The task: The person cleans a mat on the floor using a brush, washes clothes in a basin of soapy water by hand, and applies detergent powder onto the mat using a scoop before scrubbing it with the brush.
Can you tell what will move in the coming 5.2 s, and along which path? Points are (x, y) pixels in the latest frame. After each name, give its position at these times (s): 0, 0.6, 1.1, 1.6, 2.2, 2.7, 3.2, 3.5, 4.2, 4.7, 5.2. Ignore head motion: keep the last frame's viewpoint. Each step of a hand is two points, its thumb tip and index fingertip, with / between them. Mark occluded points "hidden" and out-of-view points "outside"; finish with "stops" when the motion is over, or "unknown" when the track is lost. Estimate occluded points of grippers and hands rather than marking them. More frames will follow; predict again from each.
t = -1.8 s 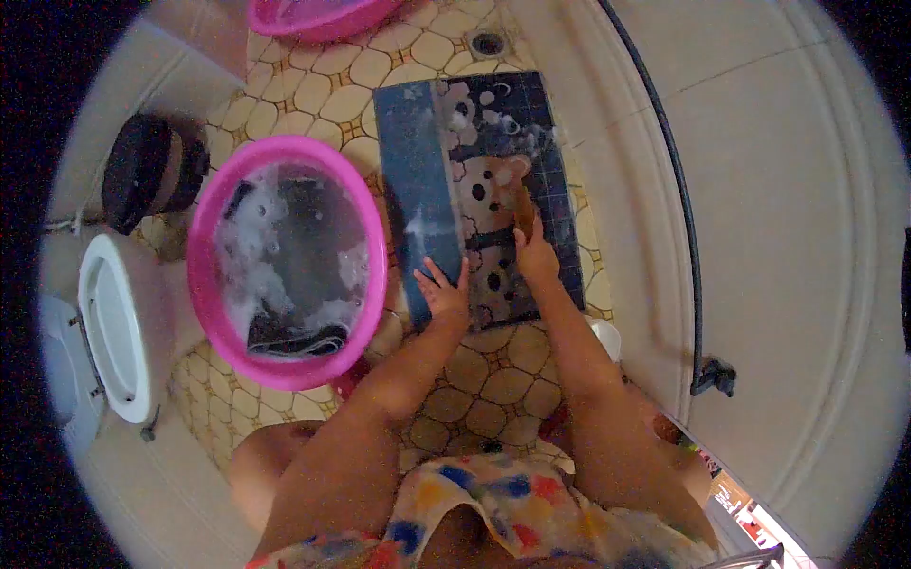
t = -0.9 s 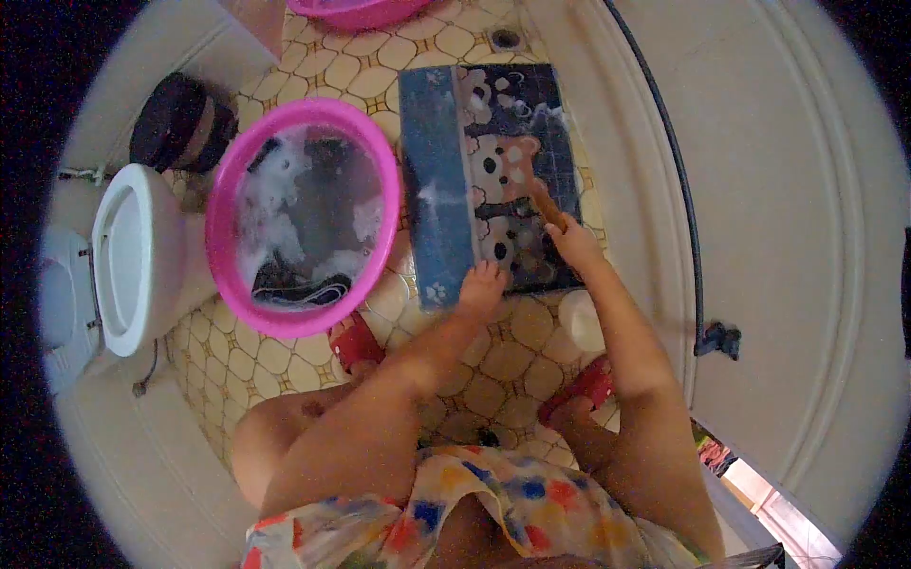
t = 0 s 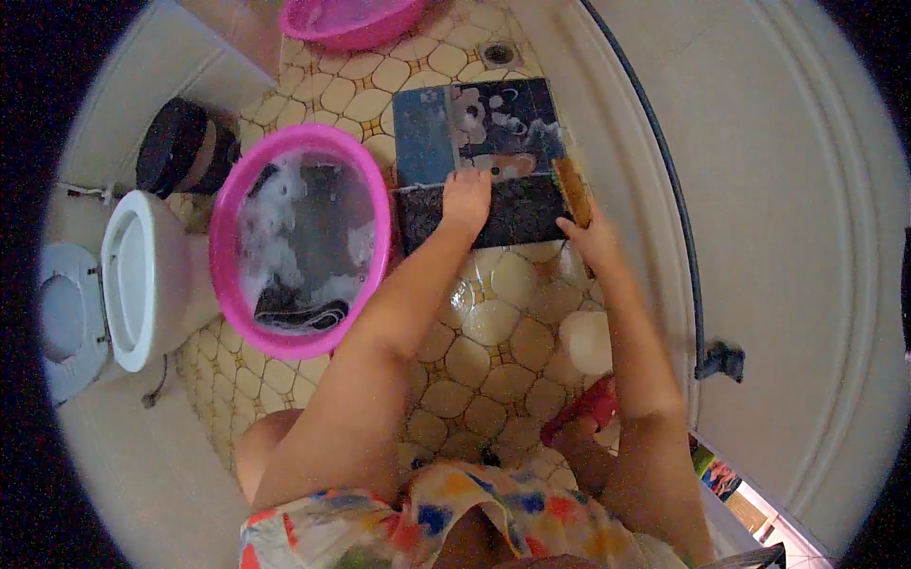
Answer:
blue and black cartoon dog mat: (481, 168) (485, 165) (494, 225) stops
wooden scrub brush: (578, 203) (533, 215) (535, 290) (500, 313) (509, 336) (547, 359) (535, 340) (492, 317) (437, 304) (440, 292) (458, 292)
small white detergent scoop: hidden hidden hidden hidden hidden hidden (599, 340) (601, 300) (463, 147) (453, 120) (541, 114)
left hand: (486, 192)/(482, 179) (472, 247)/(478, 231) (466, 317)/(474, 309) (500, 287)/(506, 290) (511, 320)/(513, 321) (551, 342)/(558, 345) (536, 322)/(538, 317) (510, 303)/(507, 297) (445, 300)/(445, 283) (454, 288)/(443, 270) (467, 287)/(466, 273)
right hand: (563, 218)/(582, 195) (549, 233)/(550, 215) (546, 304)/(550, 286) (507, 339)/(512, 323) (579, 325)/(586, 321) (584, 339)/(583, 342) (614, 329)/(607, 332) (634, 295)/(617, 290) (484, 122)/(479, 130) (464, 105)/(460, 107) (555, 100)/(550, 105)

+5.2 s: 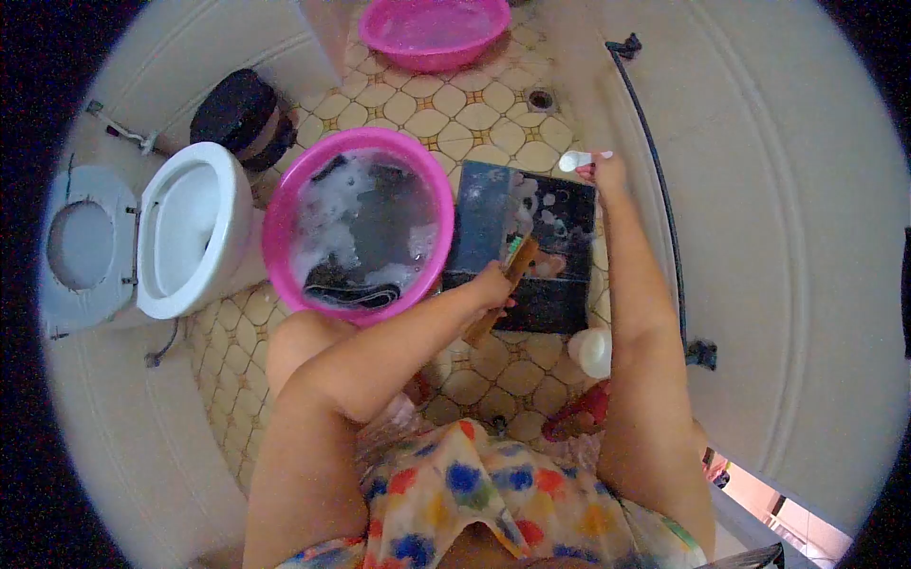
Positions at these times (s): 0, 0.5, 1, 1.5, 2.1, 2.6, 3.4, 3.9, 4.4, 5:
wooden scrub brush: (503, 287) (512, 289) (510, 297) (513, 302) (514, 302) (517, 300) (531, 332) (547, 307) (513, 218) (476, 227)
small white detergent scoop: (579, 161) (620, 187) (615, 204) (575, 167) (570, 161) (615, 260) hidden hidden hidden hidden
left hand: (511, 283)/(509, 274) (524, 285)/(516, 271) (517, 296)/(515, 281) (521, 300)/(519, 288) (525, 297)/(523, 289) (532, 296)/(533, 280) (534, 342)/(534, 311) (550, 322)/(544, 297) (493, 296)/(486, 256) unknown
right hand: (591, 153)/(586, 155) (635, 181)/(629, 181) (628, 200)/(623, 203) (592, 160)/(588, 162) (589, 157)/(582, 153) (638, 259)/(629, 258) (560, 327)/(557, 307) (552, 285)/(547, 279) (509, 225)/(517, 208) (483, 234)/(478, 217)

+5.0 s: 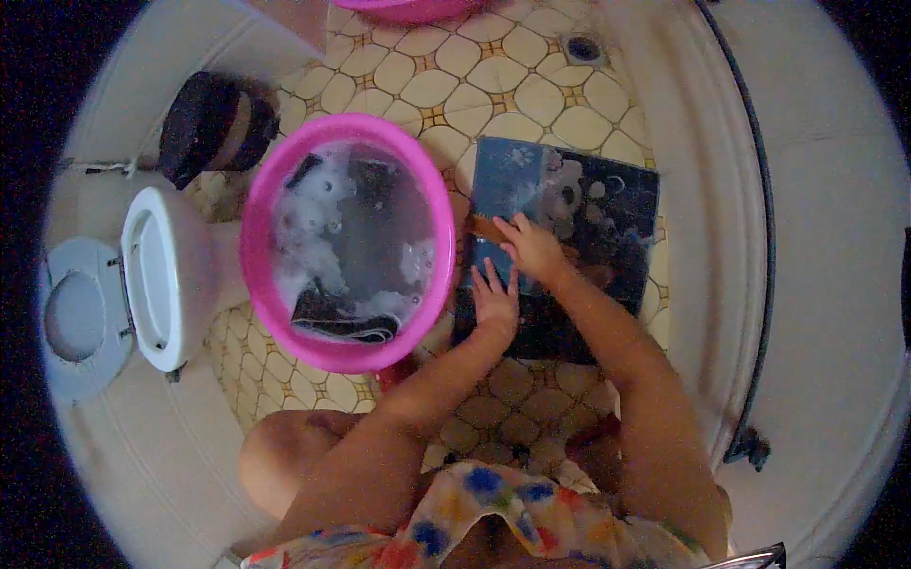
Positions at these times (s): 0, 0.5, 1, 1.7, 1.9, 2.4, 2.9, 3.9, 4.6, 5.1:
wooden scrub brush: (497, 232) (490, 252) (509, 211) (530, 243) (536, 255) (543, 257) (582, 210) (609, 241) (632, 236) (623, 282)
right hand: (506, 242)/(500, 218) (500, 263)/(491, 240) (515, 225)/(513, 197) (533, 258)/(537, 229) (550, 270)/(545, 242) (546, 279)/(552, 249) (576, 226)/(592, 202) (597, 253)/(620, 237) (621, 244)/(646, 229) (611, 291)/(638, 277)

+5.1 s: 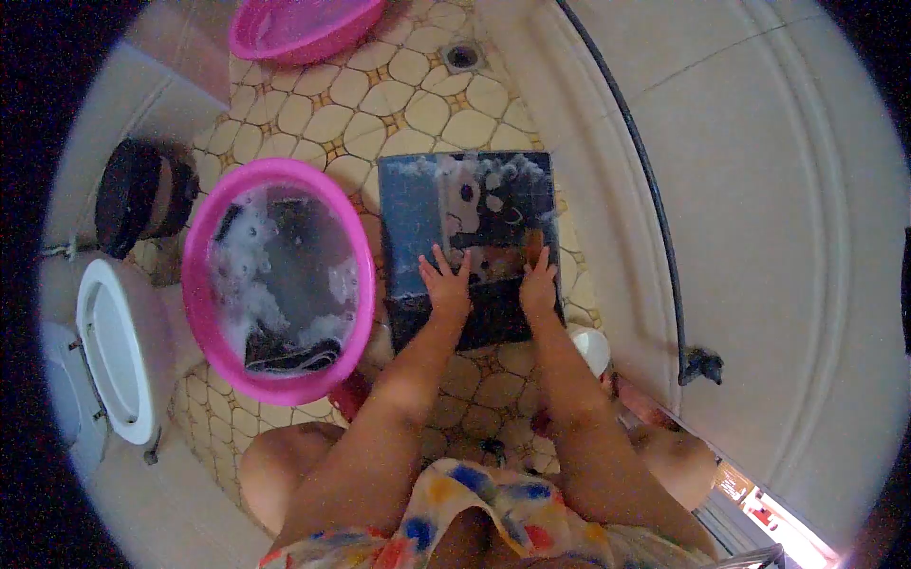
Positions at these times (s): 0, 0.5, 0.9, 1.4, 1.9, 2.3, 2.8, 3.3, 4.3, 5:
wooden scrub brush: (535, 256) (542, 255) (556, 207) (523, 223) (467, 177) (446, 175) (391, 215) (398, 162) (438, 223) (447, 203)
right hand: (526, 267)/(548, 248) (531, 267)/(555, 254) (546, 215)/(568, 201) (521, 239)/(535, 213) (459, 186)/(475, 168) (441, 188)/(454, 164) (396, 228)/(394, 200) (402, 178)/(400, 152) (448, 236)/(441, 208) (455, 218)/(450, 189)

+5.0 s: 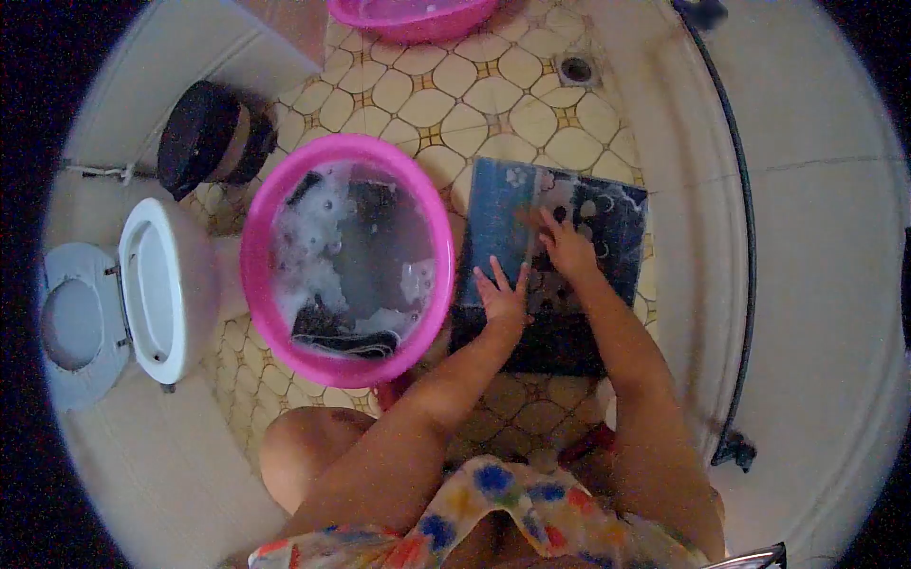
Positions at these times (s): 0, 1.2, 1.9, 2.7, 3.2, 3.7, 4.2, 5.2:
wooden scrub brush: (539, 223) (569, 254) (592, 244) (625, 213) (620, 258) (633, 247) (646, 218) (640, 210)
right hand: (544, 241)/(546, 209) (573, 273)/(579, 243) (590, 263)/(603, 236) (619, 224)/(636, 203) (612, 268)/(634, 249) (629, 250)/(649, 235) (635, 228)/(659, 209) (625, 240)/(640, 221)

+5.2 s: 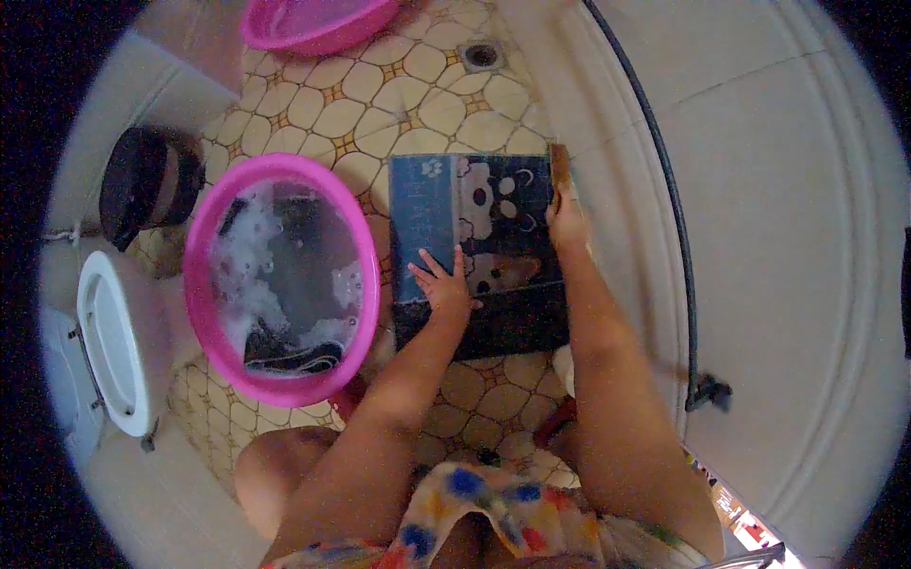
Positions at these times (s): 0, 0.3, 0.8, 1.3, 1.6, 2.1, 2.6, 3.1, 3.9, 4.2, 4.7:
wooden scrub brush: (561, 178) (552, 238) (521, 223) (504, 174) (465, 260) (470, 227) (444, 164) (406, 196) (408, 168) (447, 168) (466, 256)
right hand: (550, 209)/(562, 188) (539, 266)/(557, 249) (518, 247)/(521, 225) (501, 195)/(506, 176) (478, 286)/(469, 264) (484, 251)/(474, 230) (453, 189)/(445, 172) (427, 210)/(413, 195) (417, 186)/(411, 168) (457, 188)/(455, 168) (487, 272)/(469, 256)

